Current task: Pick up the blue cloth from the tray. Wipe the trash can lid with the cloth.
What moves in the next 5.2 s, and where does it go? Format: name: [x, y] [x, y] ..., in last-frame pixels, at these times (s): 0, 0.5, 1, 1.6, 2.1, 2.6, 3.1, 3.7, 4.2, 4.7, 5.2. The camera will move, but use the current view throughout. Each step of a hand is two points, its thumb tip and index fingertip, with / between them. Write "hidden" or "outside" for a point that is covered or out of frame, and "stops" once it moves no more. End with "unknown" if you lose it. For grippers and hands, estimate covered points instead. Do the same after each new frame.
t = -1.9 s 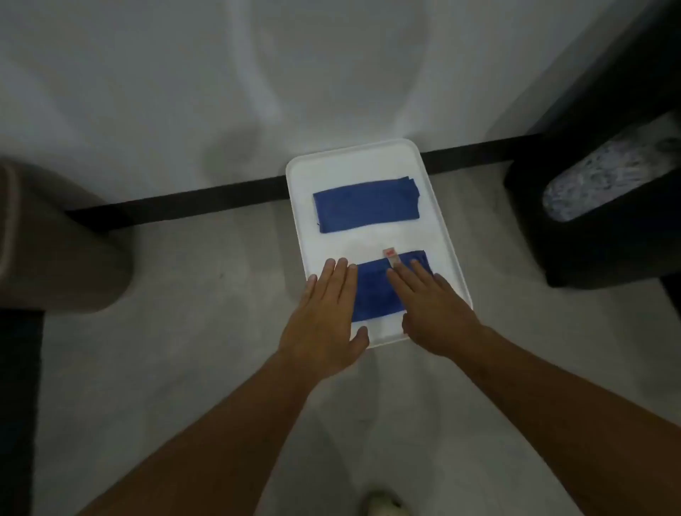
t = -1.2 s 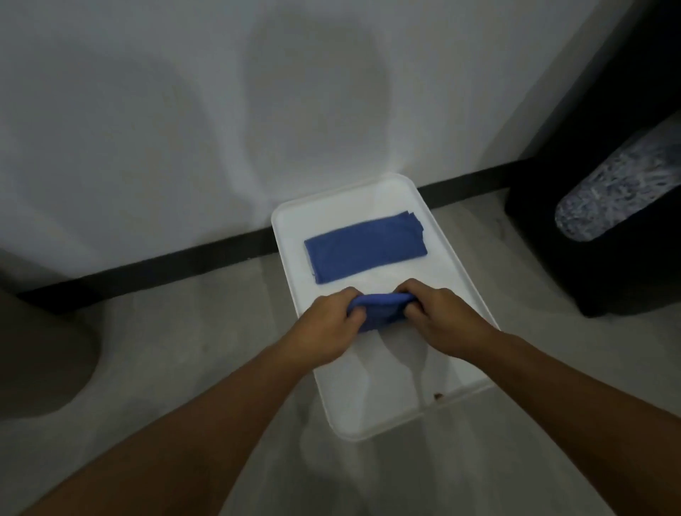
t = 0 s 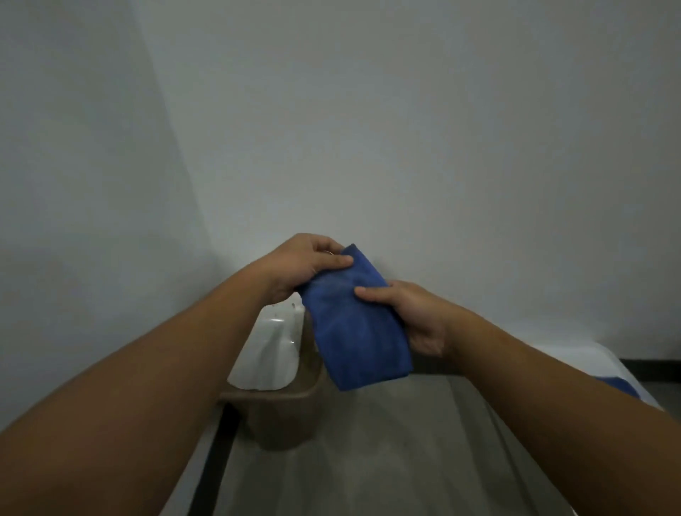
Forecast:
blue cloth with tag: [354, 319] [333, 285] [294, 263] [329, 351] [391, 342] [361, 411] [384, 324] [437, 394] [397, 380] [417, 320] [431, 320]
brown trash can with white swing lid: [277, 367] [277, 367] [274, 352] [316, 386] [367, 395] [376, 383] [375, 396] [371, 389] [378, 384] [379, 381] [409, 390]
left hand: [352, 263]/[351, 265] [298, 243]/[303, 241] [249, 289]/[252, 283] [292, 320]/[284, 322] [334, 333]/[324, 331] [346, 334]/[334, 333] [349, 330]/[337, 330] [348, 331]/[335, 332] [350, 330]/[335, 332] [349, 341]/[339, 320] [380, 361]/[357, 327]
right hand: [350, 295]/[338, 299] [331, 256]/[321, 258] [313, 270]/[303, 252] [319, 385]/[316, 333] [413, 320]/[399, 290] [369, 467]/[346, 404] [396, 340]/[383, 301] [454, 392]/[444, 382] [378, 404]/[393, 380] [426, 325]/[415, 314] [448, 307]/[437, 296]

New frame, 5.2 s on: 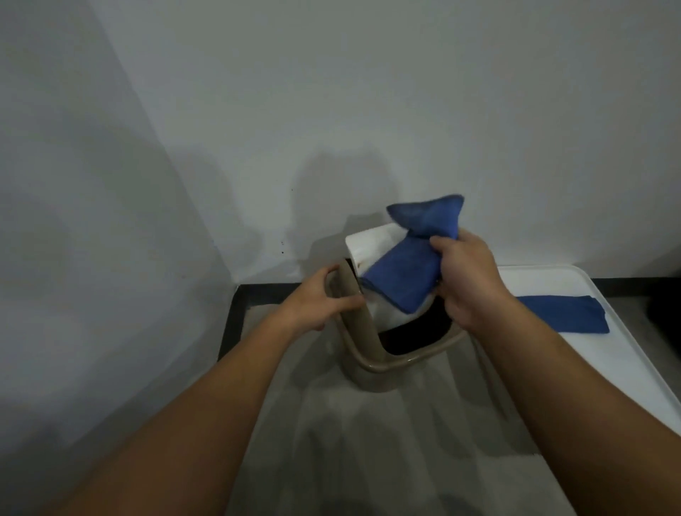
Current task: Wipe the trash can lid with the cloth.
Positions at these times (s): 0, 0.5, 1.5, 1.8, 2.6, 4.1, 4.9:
blue cloth with tag: [415, 255] [375, 251] [381, 264] [399, 301] [448, 278] [453, 297] [409, 309]
brown trash can with white swing lid: [392, 317] [392, 318] [403, 315] [397, 304] [385, 306] [392, 294] [398, 295]
left hand: [365, 295]/[341, 263] [382, 304]/[354, 269] [380, 310]/[356, 280] [365, 296]/[342, 274] [363, 335]/[344, 288] [361, 267]/[324, 260] [365, 250]/[360, 248]
right hand: [433, 241]/[421, 230] [378, 264]/[355, 245] [381, 286]/[358, 261] [412, 269]/[388, 255] [454, 290]/[459, 265] [467, 297]/[481, 271] [400, 347]/[387, 308]

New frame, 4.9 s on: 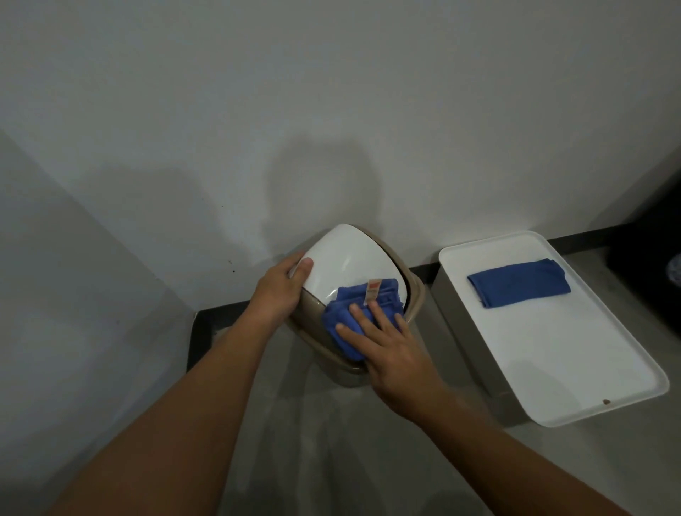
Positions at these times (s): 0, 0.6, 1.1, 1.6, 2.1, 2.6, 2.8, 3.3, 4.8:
blue cloth with tag: [362, 312] [402, 312] [422, 301] [448, 283] [424, 301] [444, 323] [455, 294] [427, 315] [401, 318]
brown trash can with white swing lid: [353, 296] [352, 304] [351, 312] [363, 306] [362, 310] [371, 312] [385, 309] [376, 303] [368, 306]
left hand: [309, 256]/[307, 254] [307, 270]/[297, 280] [326, 297]/[315, 322] [326, 263]/[283, 255] [352, 336]/[325, 249] [384, 320]/[322, 263] [375, 278]/[342, 255] [360, 276]/[337, 260] [332, 279]/[304, 277]
right hand: [359, 352]/[338, 315] [392, 330]/[400, 292] [420, 316]/[437, 289] [463, 286]/[477, 264] [430, 310]/[439, 287] [457, 323]/[457, 308] [468, 291]/[468, 275] [422, 319]/[433, 303] [421, 328]/[428, 294]

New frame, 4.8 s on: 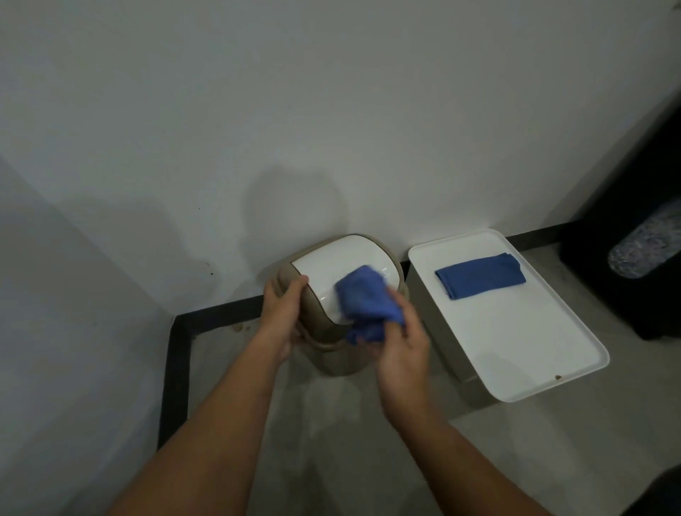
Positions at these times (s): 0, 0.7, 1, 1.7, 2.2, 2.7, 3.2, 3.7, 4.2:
blue cloth with tag: [368, 303] [376, 279] [351, 236] [322, 281] [352, 233] [339, 280] [372, 314] [334, 299] [273, 312]
brown trash can with white swing lid: [340, 298] [311, 297] [299, 303] [290, 306] [299, 300] [298, 307] [301, 307] [270, 311] [222, 316]
left hand: [306, 274]/[280, 275] [325, 308]/[306, 324] [257, 378]/[274, 376] [304, 358]/[305, 358] [228, 301]/[209, 276] [240, 318]/[246, 292] [243, 326]/[244, 311] [210, 347]/[206, 322] [150, 346]/[155, 316]
right hand: [387, 311]/[391, 280] [391, 278]/[383, 260] [368, 232]/[357, 211] [320, 318]/[299, 289] [380, 230]/[373, 204] [344, 305]/[343, 271] [397, 316]/[381, 302] [344, 297]/[334, 278] [283, 312]/[274, 292]

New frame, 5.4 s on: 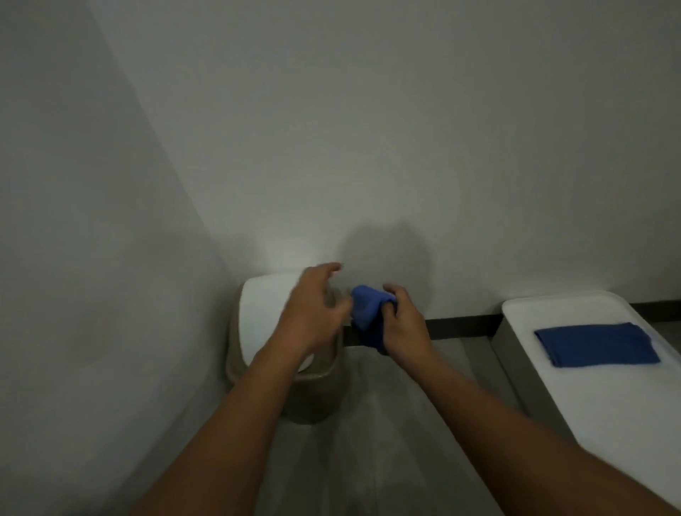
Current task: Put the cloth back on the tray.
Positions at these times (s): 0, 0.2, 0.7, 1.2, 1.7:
blue cloth with tag: [370, 313] [440, 308] [624, 383] [652, 429] [662, 438]
left hand: [348, 294]/[337, 261] [436, 305]/[435, 266] [575, 352]/[588, 359] [635, 515]/[641, 474] [669, 474]/[649, 444]
right hand: [385, 296]/[380, 282] [444, 272]/[439, 276] [670, 394]/[673, 385] outside outside

